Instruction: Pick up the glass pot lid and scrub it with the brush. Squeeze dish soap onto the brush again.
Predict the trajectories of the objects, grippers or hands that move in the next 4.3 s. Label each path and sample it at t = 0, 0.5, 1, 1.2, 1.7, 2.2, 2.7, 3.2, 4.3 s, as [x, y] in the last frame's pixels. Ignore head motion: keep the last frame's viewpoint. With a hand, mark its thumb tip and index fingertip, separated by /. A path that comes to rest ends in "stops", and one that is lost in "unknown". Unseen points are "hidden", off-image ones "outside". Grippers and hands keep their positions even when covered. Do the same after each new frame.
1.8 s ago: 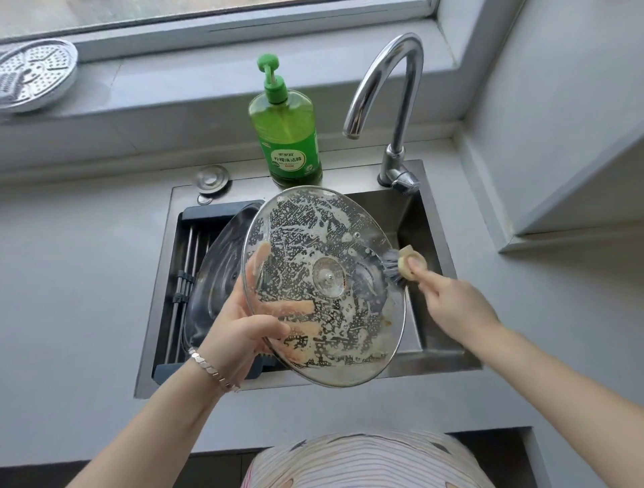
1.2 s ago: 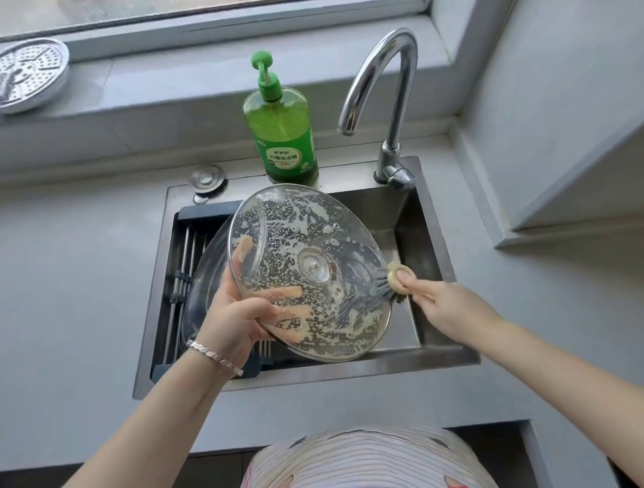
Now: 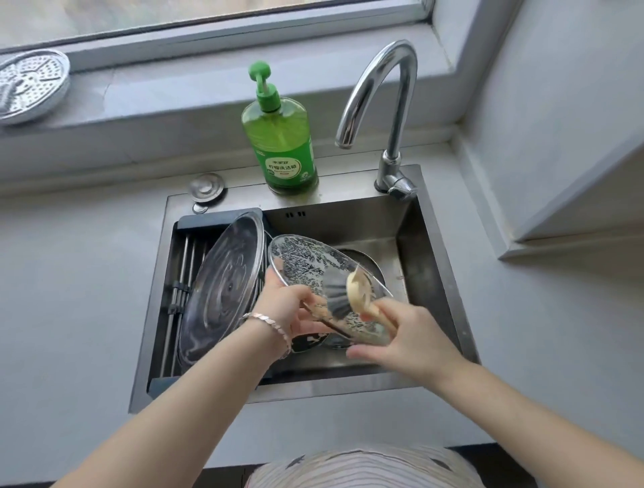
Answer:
glass pot lid with metal rim: [324, 286] [361, 269] [384, 234] [366, 226] [370, 260] [323, 281] [305, 306] hidden hidden
cream long-handled dish brush: [358, 295] [407, 235] [432, 220] [397, 238] [342, 275] [328, 241] [296, 236] [413, 238] [372, 230]
steel pot lid with black knob: [223, 289] [223, 289] [223, 289] [223, 289] [223, 289] [225, 276] [225, 278] [311, 277] [345, 290]
left hand: [313, 305]/[294, 256] [329, 250]/[319, 244] [319, 283]/[331, 276] [318, 283]/[329, 273] [301, 272]/[314, 264] [256, 291]/[242, 273] [236, 288]/[228, 306] [238, 282]/[187, 261] [310, 305]/[286, 295]
right hand: [346, 352]/[355, 321] [381, 263]/[389, 269] [407, 240]/[415, 250] [392, 258]/[405, 267] [353, 290]/[356, 290] [321, 264]/[327, 268] [253, 237]/[275, 251] [391, 269]/[395, 263] [372, 242]/[375, 259]

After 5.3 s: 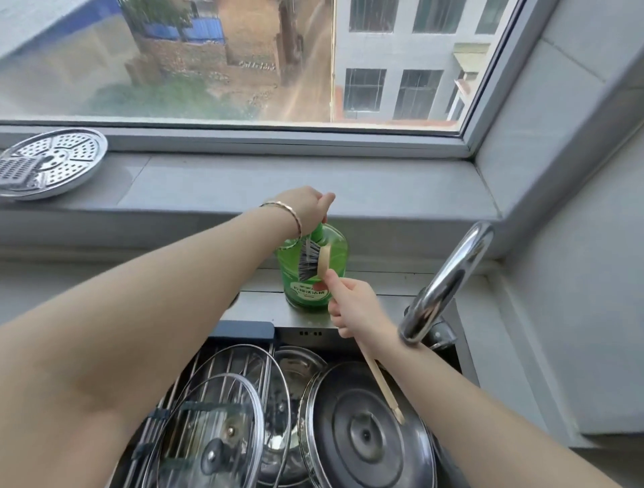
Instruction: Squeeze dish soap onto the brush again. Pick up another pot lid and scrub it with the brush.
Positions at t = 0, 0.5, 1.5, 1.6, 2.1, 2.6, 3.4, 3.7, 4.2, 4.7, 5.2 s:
cream long-handled dish brush: [323, 265] [324, 267] [419, 453] [426, 453] [444, 452] [441, 455] outside outside outside [398, 469] outside
steel pot lid with black knob: [368, 433] [368, 433] [378, 452] [383, 456] outside outside outside outside outside outside outside
left hand: [330, 191]/[321, 220] [326, 190]/[327, 207] [336, 470]/[332, 479] [346, 468]/[342, 472] [326, 469]/[317, 449] outside outside outside outside outside outside
right hand: [326, 267]/[319, 288] [328, 270]/[320, 291] [427, 468]/[426, 487] [434, 467]/[430, 483] [454, 473]/[443, 420] [447, 457]/[433, 416] outside outside outside/[393, 464] outside/[388, 425] outside

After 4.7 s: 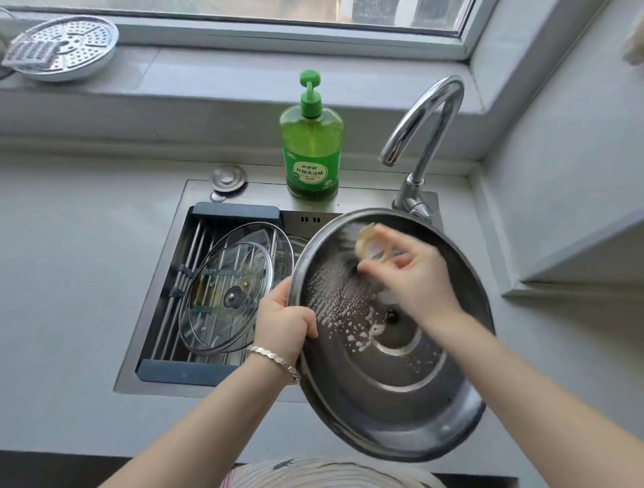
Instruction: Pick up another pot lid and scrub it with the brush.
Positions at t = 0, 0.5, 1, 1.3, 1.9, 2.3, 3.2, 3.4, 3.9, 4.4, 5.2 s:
cream long-handled dish brush: [372, 247] [326, 268] [388, 221] [409, 223] [429, 248] [454, 272] [459, 266] [449, 250] [392, 261] [392, 247] [361, 247]
steel pot lid with black knob: [390, 330] [390, 333] [375, 323] [367, 318] [363, 312] [336, 305] [357, 324] [362, 316] [376, 339] [385, 350] [380, 348]
left hand: [314, 334]/[328, 293] [308, 335]/[323, 302] [310, 330]/[321, 302] [304, 333]/[316, 306] [299, 329]/[315, 299] [269, 329]/[279, 297] [283, 294]/[287, 290] [294, 324]/[303, 306] [321, 343]/[336, 293] [328, 351]/[344, 302] [327, 349]/[347, 295]
right hand: [355, 266]/[367, 221] [315, 294]/[313, 242] [367, 231]/[387, 199] [389, 226]/[411, 203] [409, 253]/[433, 228] [425, 274]/[452, 269] [426, 264]/[428, 271] [439, 248]/[457, 235] [370, 266]/[380, 257] [367, 249]/[376, 233] [353, 262]/[366, 212]

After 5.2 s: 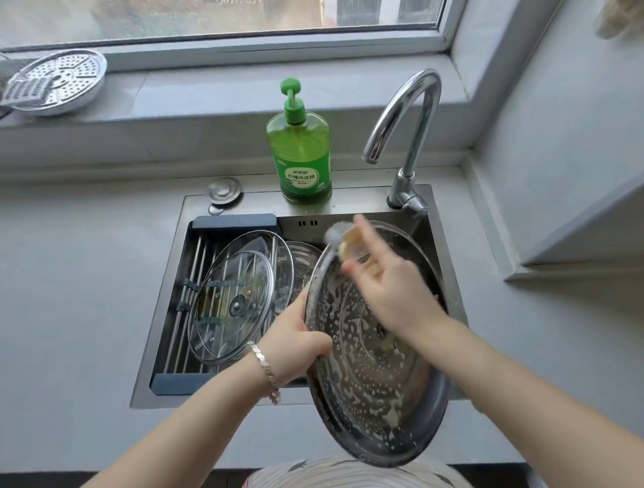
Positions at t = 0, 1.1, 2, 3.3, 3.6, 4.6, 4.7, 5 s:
cream long-handled dish brush: [351, 246] [418, 238] [407, 293] [393, 341] [388, 337] [420, 246] [421, 251] [409, 301]
steel pot lid with black knob: [377, 342] [366, 316] [347, 304] [317, 286] [312, 273] [375, 342] [371, 330] [341, 275]
left hand: [326, 347]/[341, 294] [308, 339]/[318, 278] [294, 333]/[295, 264] [274, 299]/[258, 259] [272, 312]/[259, 268] [319, 355]/[330, 295] [317, 343]/[323, 287] [325, 302]/[303, 261]
right hand: [344, 261]/[353, 211] [403, 238]/[415, 213] [400, 294]/[400, 264] [380, 348]/[374, 310] [378, 342]/[371, 305] [410, 245]/[422, 217] [412, 252]/[422, 225] [378, 333]/[397, 296]

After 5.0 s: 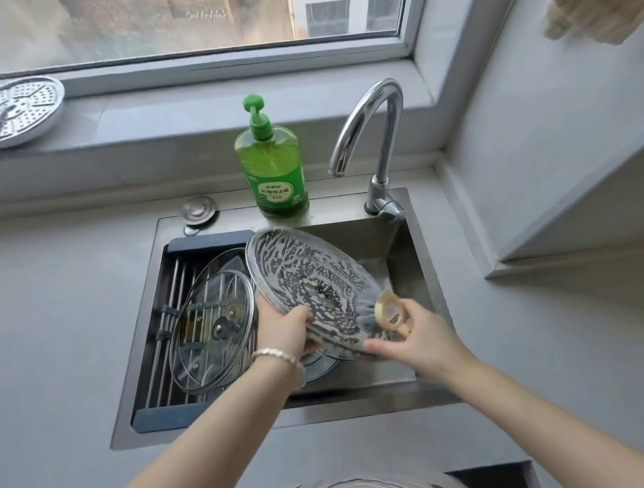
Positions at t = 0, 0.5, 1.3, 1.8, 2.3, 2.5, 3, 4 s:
cream long-handled dish brush: [389, 312] [394, 294] [369, 216] [348, 251] [311, 286] [343, 238] [334, 249] [325, 277]
steel pot lid with black knob: [319, 291] [351, 324] [329, 311] [343, 329] [332, 321] [335, 331] [327, 332] [299, 297]
left hand: [305, 321]/[279, 280] [332, 307]/[283, 327] [302, 285]/[302, 313] [281, 273]/[284, 311] [280, 268]/[297, 306] [290, 281]/[281, 322] [280, 287]/[276, 329] [231, 256]/[250, 292]
right hand: [360, 349]/[378, 308] [400, 297]/[374, 270] [345, 242]/[358, 196] [336, 249]/[338, 230] [296, 296]/[289, 253] [327, 236]/[327, 214] [321, 250]/[319, 229] [310, 274]/[311, 243]

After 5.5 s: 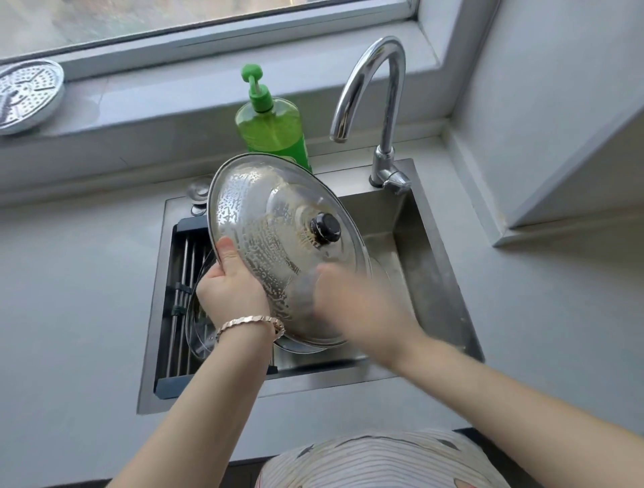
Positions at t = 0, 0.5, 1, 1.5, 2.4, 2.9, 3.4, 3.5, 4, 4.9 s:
cream long-handled dish brush: [317, 292] [358, 263] [324, 283] [363, 285] [356, 275] [364, 243] [376, 232] [377, 222] [350, 278] [319, 283]
steel pot lid with black knob: [288, 249] [294, 260] [290, 264] [261, 250] [293, 283] [333, 305] [326, 276] [321, 257] [297, 268] [275, 257]
left hand: [221, 230]/[244, 274] [217, 239]/[239, 284] [223, 246]/[248, 283] [181, 251]/[217, 286] [212, 257]/[236, 301] [258, 234]/[267, 266] [297, 230]/[304, 241] [286, 232]/[301, 259] [233, 240]/[265, 269] [209, 239]/[242, 273]
right hand: [309, 300]/[305, 264] [348, 259]/[343, 245] [313, 289]/[310, 273] [348, 277]/[348, 280] [352, 271]/[348, 269] [337, 269]/[351, 255] [347, 246]/[358, 255] [343, 232]/[353, 241] [341, 279]/[338, 253] [314, 286]/[312, 275]

